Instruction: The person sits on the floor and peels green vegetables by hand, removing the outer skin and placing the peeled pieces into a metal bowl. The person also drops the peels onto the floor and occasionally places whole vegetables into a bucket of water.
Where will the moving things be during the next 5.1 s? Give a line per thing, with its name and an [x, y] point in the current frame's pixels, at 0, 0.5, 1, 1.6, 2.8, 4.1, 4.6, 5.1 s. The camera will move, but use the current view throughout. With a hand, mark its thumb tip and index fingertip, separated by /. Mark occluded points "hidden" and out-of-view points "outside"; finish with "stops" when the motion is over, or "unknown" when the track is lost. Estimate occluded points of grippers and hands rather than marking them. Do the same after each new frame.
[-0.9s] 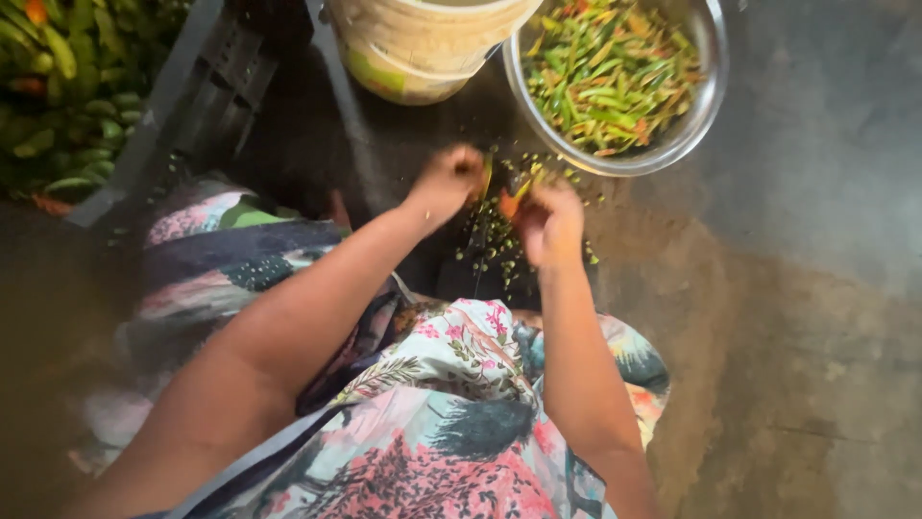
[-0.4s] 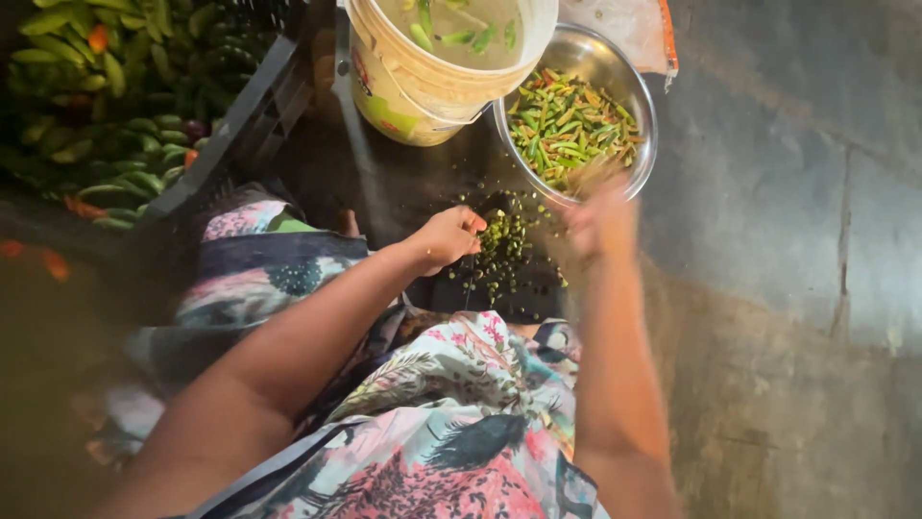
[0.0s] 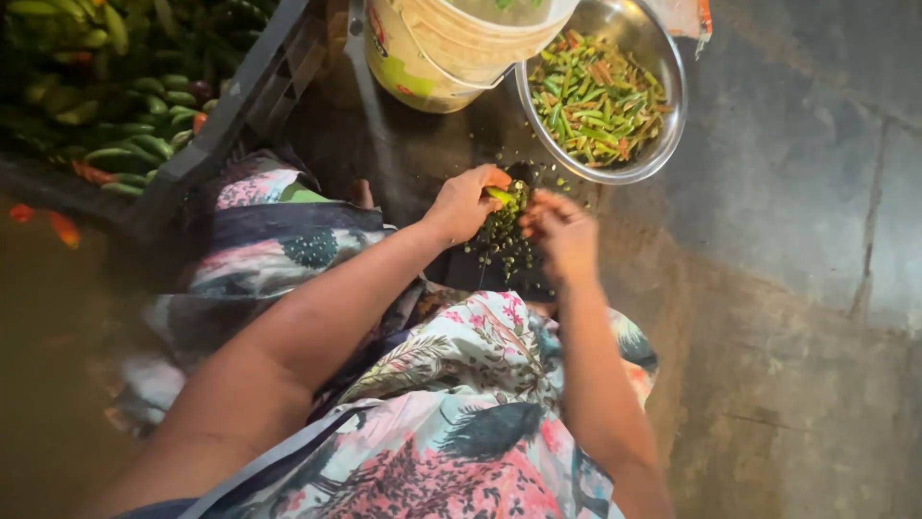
left hand: [500, 203]/[504, 179] [495, 195]/[504, 177] [490, 182]/[497, 168] [496, 194]/[498, 183] [498, 194]/[498, 184] [494, 161]/[500, 165] [496, 192]/[497, 182] [494, 184]/[492, 184]
right hand: [538, 208]/[538, 196] [504, 202]/[511, 200] [496, 195]/[513, 199] [509, 202]/[512, 195] [510, 201]/[510, 203] [515, 192]/[514, 184] [509, 198]/[511, 198] [501, 193]/[502, 189]

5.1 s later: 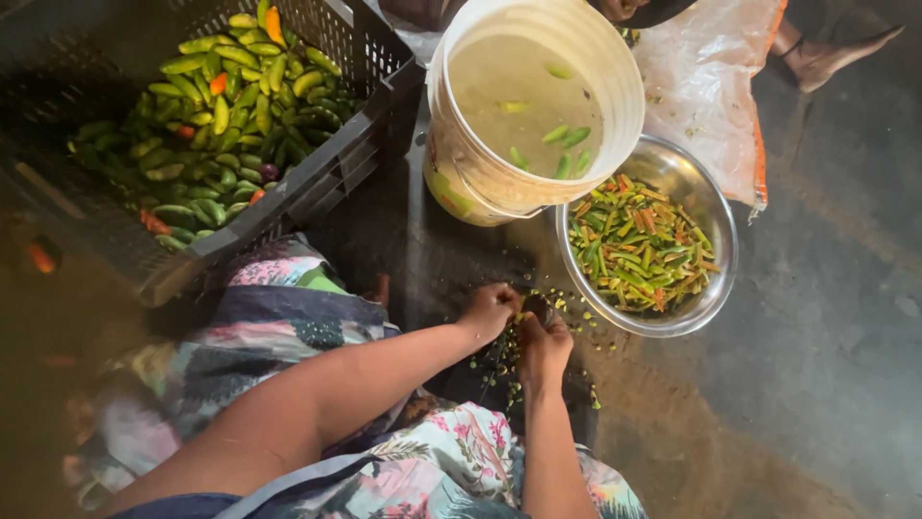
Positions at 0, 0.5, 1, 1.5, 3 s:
small green ivy gourd with orange flesh: [520, 316] [514, 326] [510, 333] [527, 328] hidden
left hand: [523, 302]/[521, 301] [511, 334]/[510, 325] [505, 324]/[506, 330] [517, 329]/[527, 318] [552, 399]/[559, 380]
right hand: [528, 313]/[529, 308] [518, 333]/[518, 322] [505, 346]/[517, 338] [523, 335]/[531, 332] [584, 351]/[554, 339]

